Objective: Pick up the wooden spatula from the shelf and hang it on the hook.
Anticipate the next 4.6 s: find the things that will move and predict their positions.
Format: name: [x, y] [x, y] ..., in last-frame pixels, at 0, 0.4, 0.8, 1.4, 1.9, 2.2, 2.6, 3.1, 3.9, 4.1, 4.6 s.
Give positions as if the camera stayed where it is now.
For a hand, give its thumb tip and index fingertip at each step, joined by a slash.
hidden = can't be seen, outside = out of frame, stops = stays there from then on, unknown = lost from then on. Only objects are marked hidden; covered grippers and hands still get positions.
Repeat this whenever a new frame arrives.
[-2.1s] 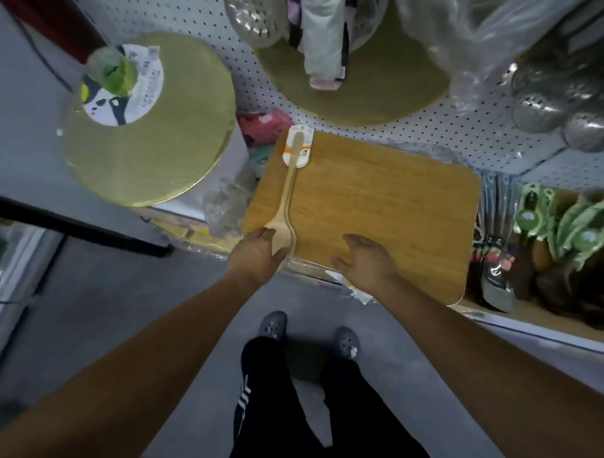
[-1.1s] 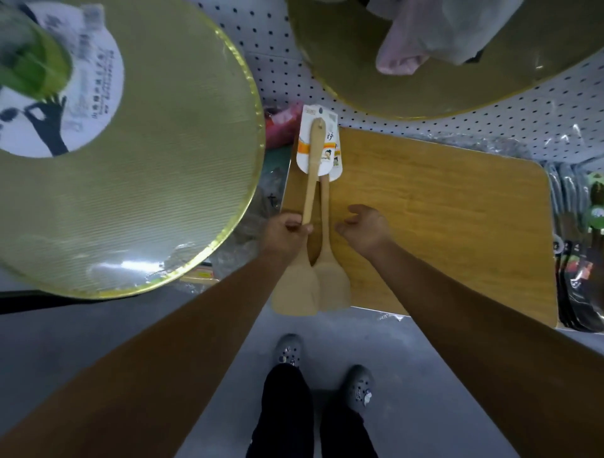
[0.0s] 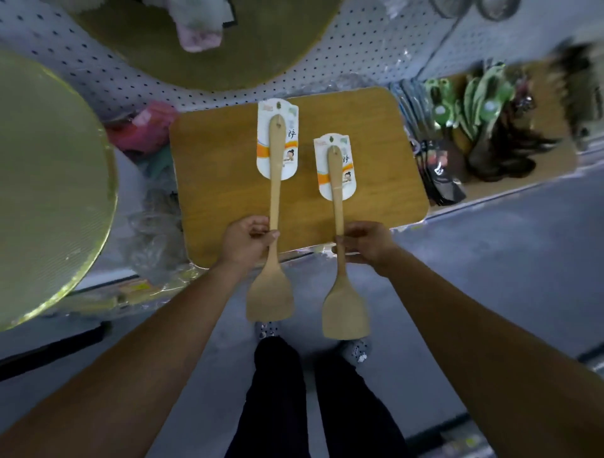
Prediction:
wooden spatula with white card: [274, 213] [465, 231] outside outside outside outside outside outside outside outside outside
wooden spatula with white card: [340, 236] [555, 271] outside outside outside outside outside outside outside outside outside
left hand: [277, 234]/[269, 224] [440, 256]/[432, 236] outside outside outside outside outside outside outside outside outside
right hand: [337, 244]/[338, 237] [545, 285]/[539, 277] outside outside outside outside outside outside outside outside outside

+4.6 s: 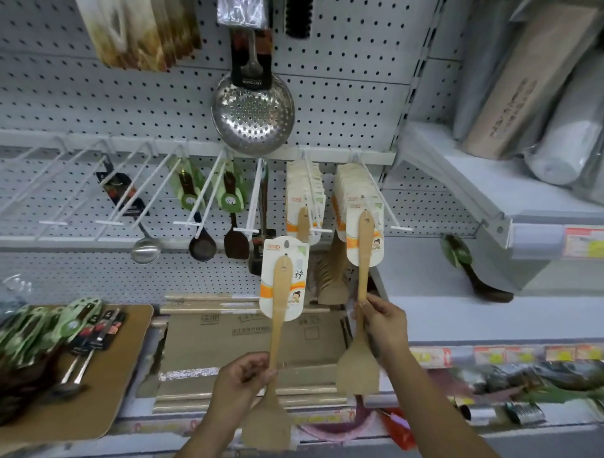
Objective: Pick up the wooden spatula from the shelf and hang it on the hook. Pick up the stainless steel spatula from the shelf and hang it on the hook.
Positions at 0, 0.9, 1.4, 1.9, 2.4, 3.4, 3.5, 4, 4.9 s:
wooden spatula with white card: [276, 345] [316, 351] [312, 357] [309, 328] [302, 283] [295, 274] [295, 274] hidden hidden
wooden spatula with white card: [362, 293] [352, 250] [352, 250] [352, 250] [352, 250] [352, 250] hidden hidden hidden
left hand: [273, 375]/[272, 362] [303, 378]/[303, 368] [309, 383]/[301, 375] [302, 348]/[301, 341] [302, 304]/[303, 297] [93, 414]/[54, 395] [34, 456]/outside outside outside
right hand: [361, 300]/[355, 297] [337, 271]/[326, 274] [321, 289]/[318, 278] [318, 253]/[317, 249] [314, 227]/[317, 224] [152, 379]/[159, 335] [87, 427]/[103, 364] outside outside

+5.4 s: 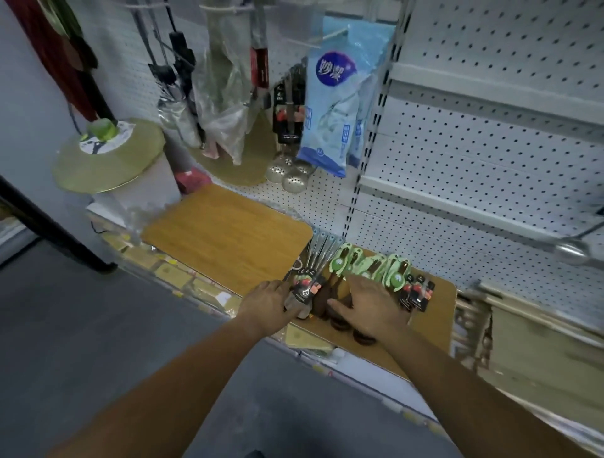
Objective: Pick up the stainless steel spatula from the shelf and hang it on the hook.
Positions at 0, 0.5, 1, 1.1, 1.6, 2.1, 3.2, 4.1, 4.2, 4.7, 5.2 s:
steel spatula with black label: [311, 279] [311, 279] [311, 279] [311, 279] [313, 279] [320, 283] [343, 298] [371, 298] [376, 299] [411, 348] outside
steel spatula with black label: hidden hidden [311, 271] [311, 271] [311, 271] [311, 276] [314, 282] [305, 269] [305, 266] [320, 288] [443, 371]
left hand: [301, 302]/[287, 284] [294, 289]/[290, 274] [303, 277]/[304, 275] [303, 276]/[304, 276] [293, 280]/[300, 275] [299, 273]/[301, 266] [316, 290]/[311, 286] [301, 290]/[300, 275] [299, 287]/[301, 271] [307, 313]/[315, 293] [420, 406]/[436, 385]
right hand: [330, 297]/[346, 274] [323, 303]/[338, 296] [310, 286]/[323, 282] [309, 280]/[320, 277] [303, 276]/[319, 276] [311, 283]/[321, 285] [343, 300]/[342, 294] [365, 310]/[366, 301] [368, 311]/[371, 301] [394, 365]/[403, 352] outside

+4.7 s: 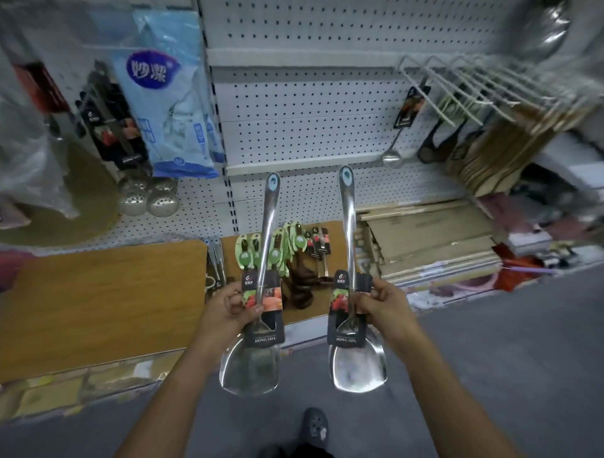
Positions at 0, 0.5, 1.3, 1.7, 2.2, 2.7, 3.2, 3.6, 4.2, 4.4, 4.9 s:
steel spatula with black label: [352, 281] [501, 315] outside [591, 202] [584, 190] [579, 191] [578, 187] [587, 182] [589, 177] [587, 176] [595, 176]
steel spatula with black label: [260, 285] [378, 281] [476, 250] [475, 221] [498, 214] [517, 209] [501, 202] [509, 199] [508, 195] [505, 196] [511, 195]
left hand: [264, 313]/[259, 291] [381, 314]/[382, 293] [504, 277]/[482, 255] [509, 241]/[479, 227] [528, 231]/[508, 214] [561, 225]/[522, 211] [531, 218]/[508, 207] [536, 217]/[521, 208] [546, 208]/[512, 203] [530, 213]/[516, 202] [535, 212]/[525, 201]
right hand: [349, 301]/[348, 288] [486, 330]/[487, 312] [589, 281]/[585, 267] [575, 224]/[569, 214] [569, 207]/[561, 199] [558, 211]/[555, 204] [558, 210]/[554, 202] [566, 205]/[560, 198] [566, 200]/[560, 195] [565, 201]/[559, 195] [570, 200]/[564, 194]

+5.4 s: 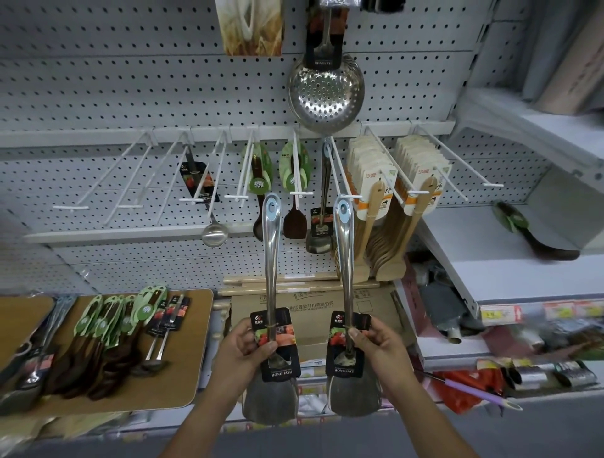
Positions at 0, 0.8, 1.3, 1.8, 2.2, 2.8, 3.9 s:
steel spatula with black label: [348, 310] [343, 278] [330, 240] [325, 216] [324, 202] stops
steel spatula with black label: [271, 312] [265, 307] [265, 317] [274, 323] [281, 330] [315, 329] [328, 308]
left hand: [276, 348]/[268, 327] [268, 345]/[262, 326] [278, 346]/[266, 326] [273, 362]/[270, 333] [281, 370]/[276, 346] [315, 370]/[311, 348] [328, 335]/[327, 322]
right hand: [351, 332]/[348, 322] [345, 303]/[343, 296] [333, 266]/[331, 261] [326, 238]/[324, 237] [323, 247]/[322, 239] [323, 272]/[323, 256] [333, 249]/[337, 236]

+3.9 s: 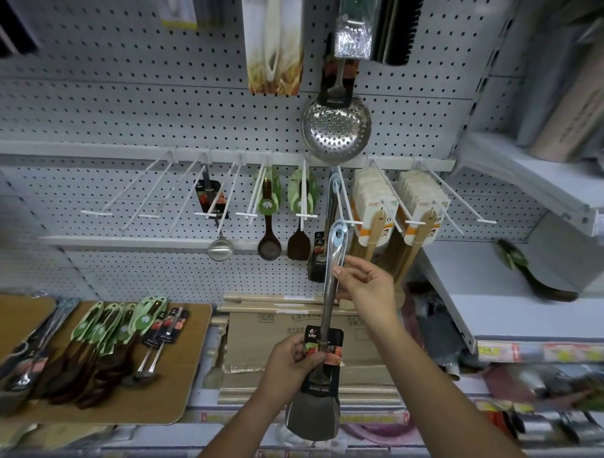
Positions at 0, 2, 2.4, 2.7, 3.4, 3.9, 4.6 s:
steel spatula with black label: [325, 329] [327, 228] [326, 231] [326, 231] hidden hidden hidden
left hand: [322, 356]/[322, 343] [315, 272]/[309, 256] [234, 281]/[215, 262] [132, 311]/[103, 291] outside outside outside
right hand: [332, 270]/[337, 258] [328, 232]/[332, 237] [276, 275]/[291, 258] [178, 303]/[195, 269] outside outside outside/[11, 366]

